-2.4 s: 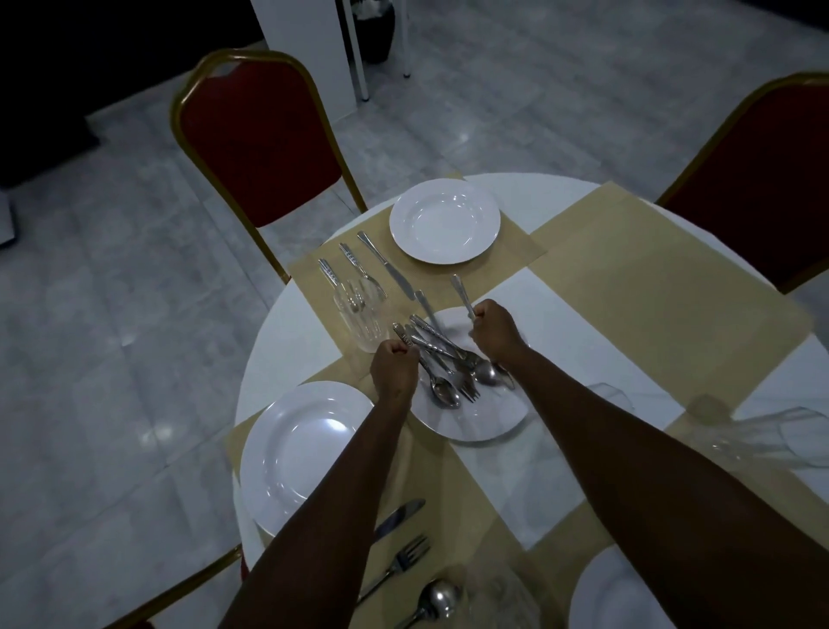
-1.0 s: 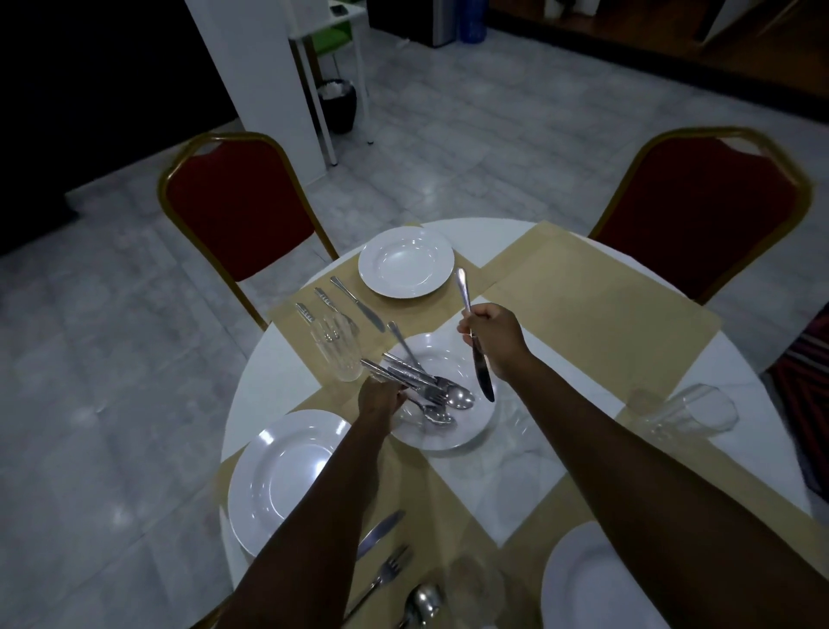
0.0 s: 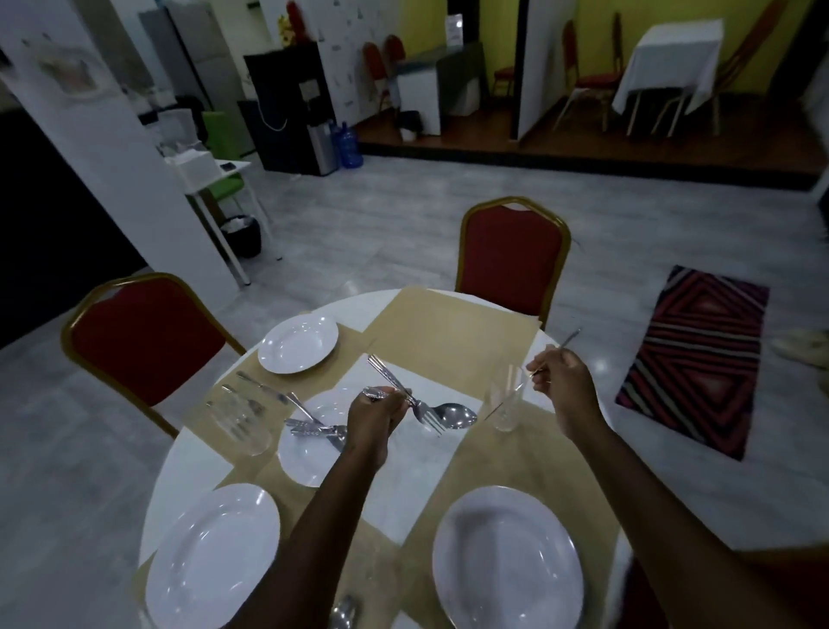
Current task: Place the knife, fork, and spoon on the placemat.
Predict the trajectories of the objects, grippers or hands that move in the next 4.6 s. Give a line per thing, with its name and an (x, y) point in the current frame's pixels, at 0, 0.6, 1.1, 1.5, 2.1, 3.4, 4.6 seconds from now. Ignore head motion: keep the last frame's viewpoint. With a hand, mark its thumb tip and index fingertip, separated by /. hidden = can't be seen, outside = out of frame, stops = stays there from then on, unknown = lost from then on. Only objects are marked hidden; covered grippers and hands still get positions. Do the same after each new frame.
silver table knife: (531, 379) (564, 467) (571, 494) (563, 499) stops
silver fork: (407, 394) (454, 477) (463, 491) (458, 495) (457, 498) (509, 471) (560, 478)
silver spoon: (422, 407) (476, 490) (480, 502) (474, 506) (474, 512) (488, 512) (469, 488)
left hand: (404, 395)/(407, 393) (454, 483)/(456, 479) (458, 496)/(457, 493) (452, 499)/(453, 497) (452, 501)/(450, 498) (474, 494)/(470, 497) (436, 476)/(439, 483)
right hand: (548, 355)/(536, 363) (582, 465)/(583, 461) (598, 505)/(601, 498) (590, 514)/(582, 511) (580, 514)/(582, 506) (511, 422)/(511, 428) (579, 487)/(587, 485)

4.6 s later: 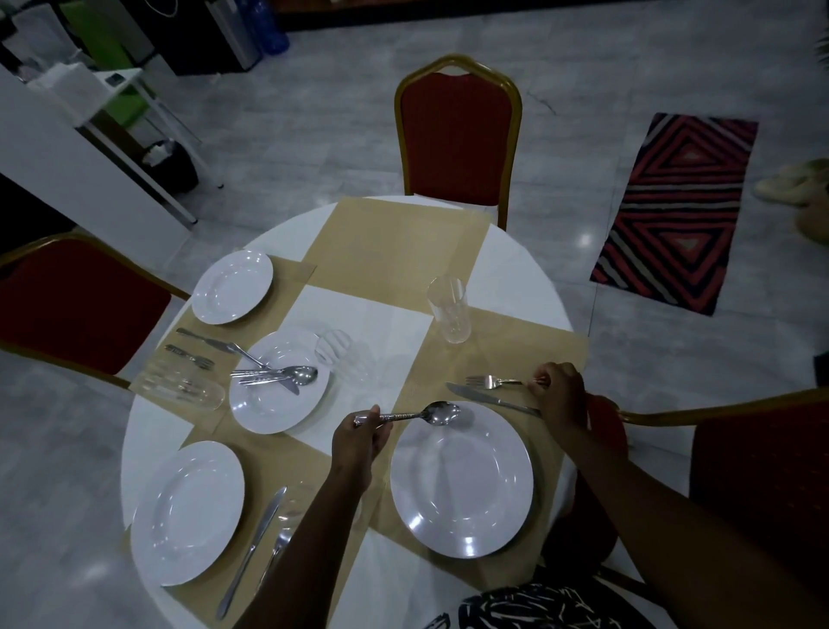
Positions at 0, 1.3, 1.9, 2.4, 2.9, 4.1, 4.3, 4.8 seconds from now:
silver spoon: (408, 416) (438, 383) (532, 343) (514, 343) stops
left hand: (376, 408)/(381, 415) (419, 417)/(422, 415) (425, 437)/(427, 431) (415, 447)/(413, 444) (416, 423)/(420, 418) (484, 394)/(473, 375) (483, 391)/(473, 376) (484, 379)/(485, 361)
right hand: (529, 388)/(537, 385) (441, 388)/(439, 390) (538, 350)/(530, 349) (520, 350)/(514, 345) (520, 384)/(516, 381) (531, 411)/(538, 384) (526, 412)/(535, 382) (529, 394)/(537, 364)

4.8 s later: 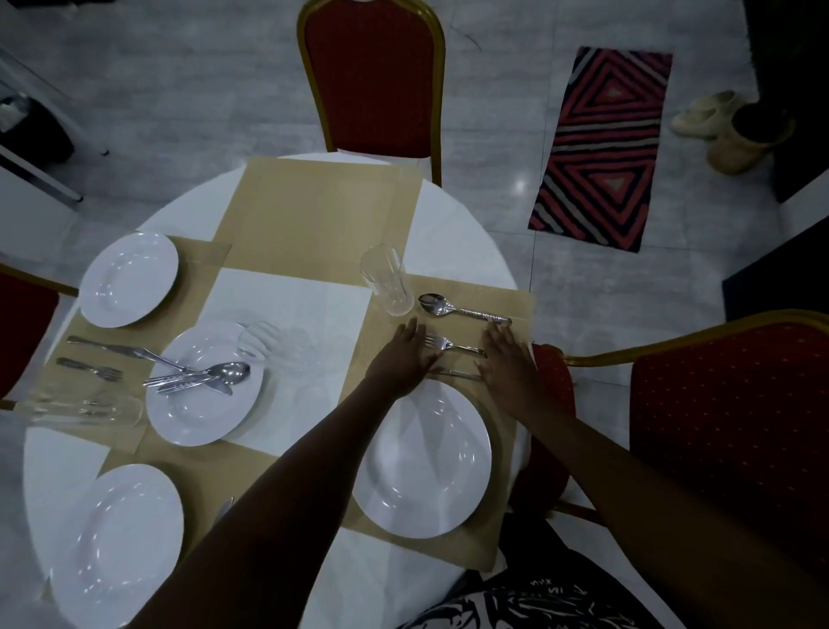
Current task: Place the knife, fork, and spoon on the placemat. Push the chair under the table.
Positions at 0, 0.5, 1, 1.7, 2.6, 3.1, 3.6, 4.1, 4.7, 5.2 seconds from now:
left hand: (432, 352)/(432, 331) (448, 331)/(427, 303) (445, 342)/(435, 314) (429, 359)/(425, 317) (387, 377)/(375, 355) (479, 492)/(457, 441) (666, 451)/(640, 391) outside/(827, 280) (704, 210)/(670, 191) (626, 184)/(593, 178)
right hand: (479, 361)/(484, 329) (472, 350)/(472, 318) (477, 354)/(478, 321) (476, 355)/(477, 323) (471, 358)/(477, 322) (590, 488)/(603, 425) (813, 466)/outside outside outside (706, 92)/(681, 57)

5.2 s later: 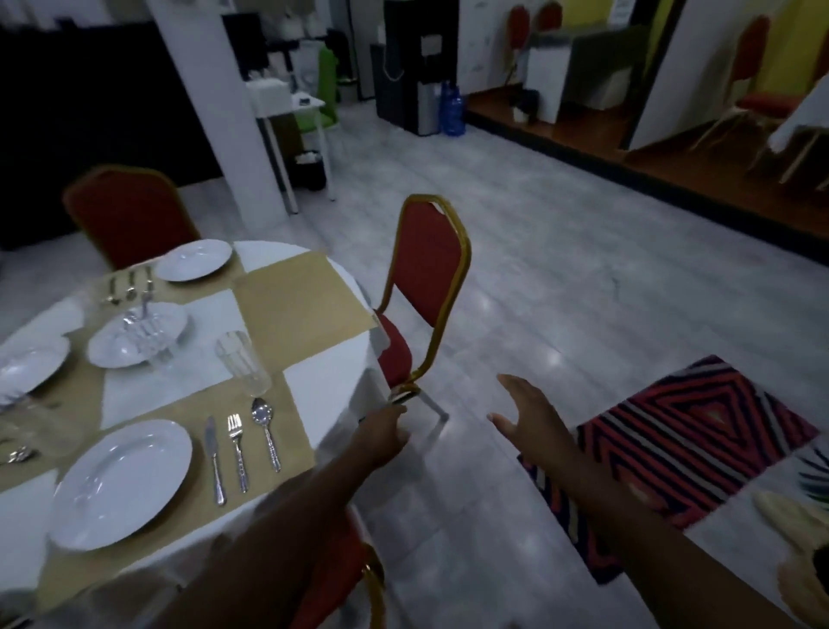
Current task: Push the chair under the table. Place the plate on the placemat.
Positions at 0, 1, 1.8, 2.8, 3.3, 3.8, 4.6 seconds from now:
white plate: (137, 335) (137, 335) (137, 335) (136, 335) (155, 315) (244, 288) (312, 305)
silver fork: (135, 333) (135, 333) (135, 333) (135, 333) (156, 313) (248, 286) (322, 303)
silver spoon: (135, 323) (135, 323) (135, 323) (135, 323) (157, 315) (243, 289) (312, 307)
silver table knife: (140, 321) (140, 321) (140, 321) (140, 321) (159, 304) (256, 280) (331, 301)
left hand: (410, 434)/(405, 412) (328, 327)/(315, 320) (246, 304)/(230, 310) (167, 335)/(160, 346) (177, 329)/(172, 337) (240, 309)/(238, 316) (293, 325)/(293, 327)
right hand: (488, 412)/(501, 374) (367, 281)/(362, 260) (266, 259)/(254, 251) (180, 296)/(191, 303) (185, 285)/(186, 287) (273, 273)/(273, 274) (345, 304)/(342, 305)

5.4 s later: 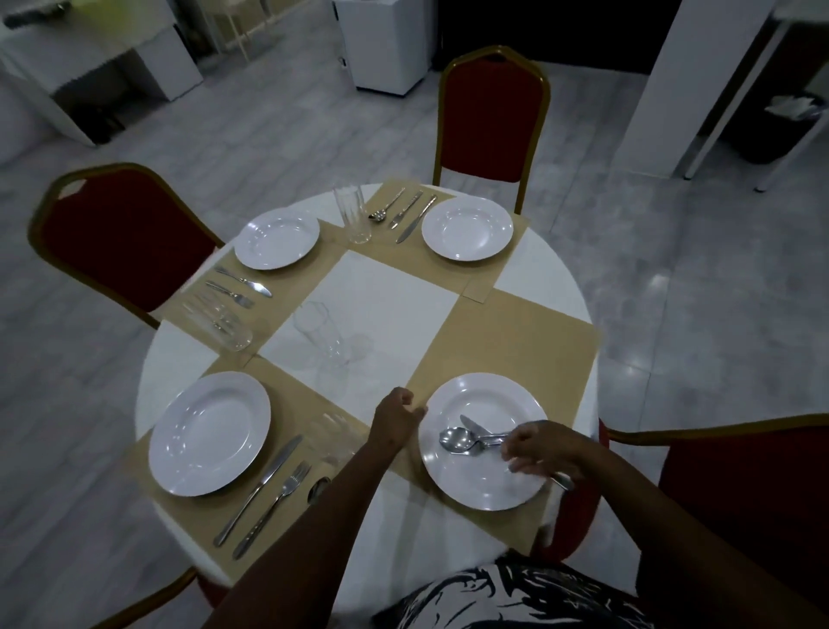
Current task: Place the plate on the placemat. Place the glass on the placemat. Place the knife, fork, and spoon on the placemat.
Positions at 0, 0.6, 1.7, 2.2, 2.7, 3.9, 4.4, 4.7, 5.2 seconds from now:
clear drinking glass: (321, 332) (321, 332) (439, 288) (484, 281) stops
silver fork: (491, 442) (491, 442) (491, 442) (491, 442) (491, 442) (500, 446) (501, 440) (499, 423) (555, 344)
silver spoon: (479, 438) (479, 438) (479, 438) (479, 438) (479, 438) (484, 442) (488, 430) (493, 413) (530, 333)
left hand: (425, 408)/(412, 398) (311, 347)/(292, 345) (454, 292)/(434, 261) (504, 286)/(480, 259) (499, 290)/(477, 266) (455, 439)/(452, 440) (449, 427)/(448, 413) (459, 398)/(455, 402) (493, 316)/(491, 320)
right hand: (504, 449)/(505, 451) (411, 353)/(413, 341) (465, 356)/(470, 337) (538, 362)/(541, 350) (521, 369)/(521, 358) (512, 450)/(513, 445) (521, 444)/(521, 445) (521, 432)/(522, 434) (579, 356)/(577, 355)

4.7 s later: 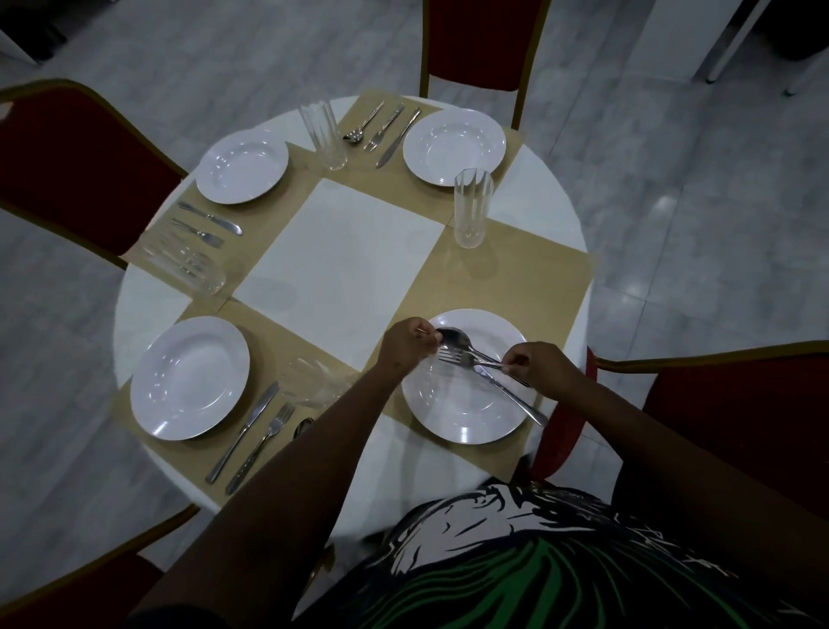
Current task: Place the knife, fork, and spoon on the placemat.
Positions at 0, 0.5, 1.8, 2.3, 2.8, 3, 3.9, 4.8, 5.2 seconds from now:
silver fork: (482, 362) (543, 278) (517, 275) (514, 269) (524, 267) stops
silver spoon: (477, 351) (518, 266) (527, 253) stops
left hand: (441, 337)/(437, 341) (478, 249)/(476, 253) (472, 271)/(476, 267) (444, 282)/(471, 273) (479, 269)/(487, 244) (484, 273)/(493, 247) (457, 283)/(479, 273) (452, 283)/(478, 268) (457, 279)/(485, 263)
right hand: (505, 369)/(506, 371) (569, 289)/(567, 288) (534, 305)/(530, 292) (527, 310)/(529, 289) (524, 291)/(536, 264) (530, 293)/(541, 267) (537, 282)/(527, 258) (524, 309)/(530, 284) (523, 306)/(537, 281)

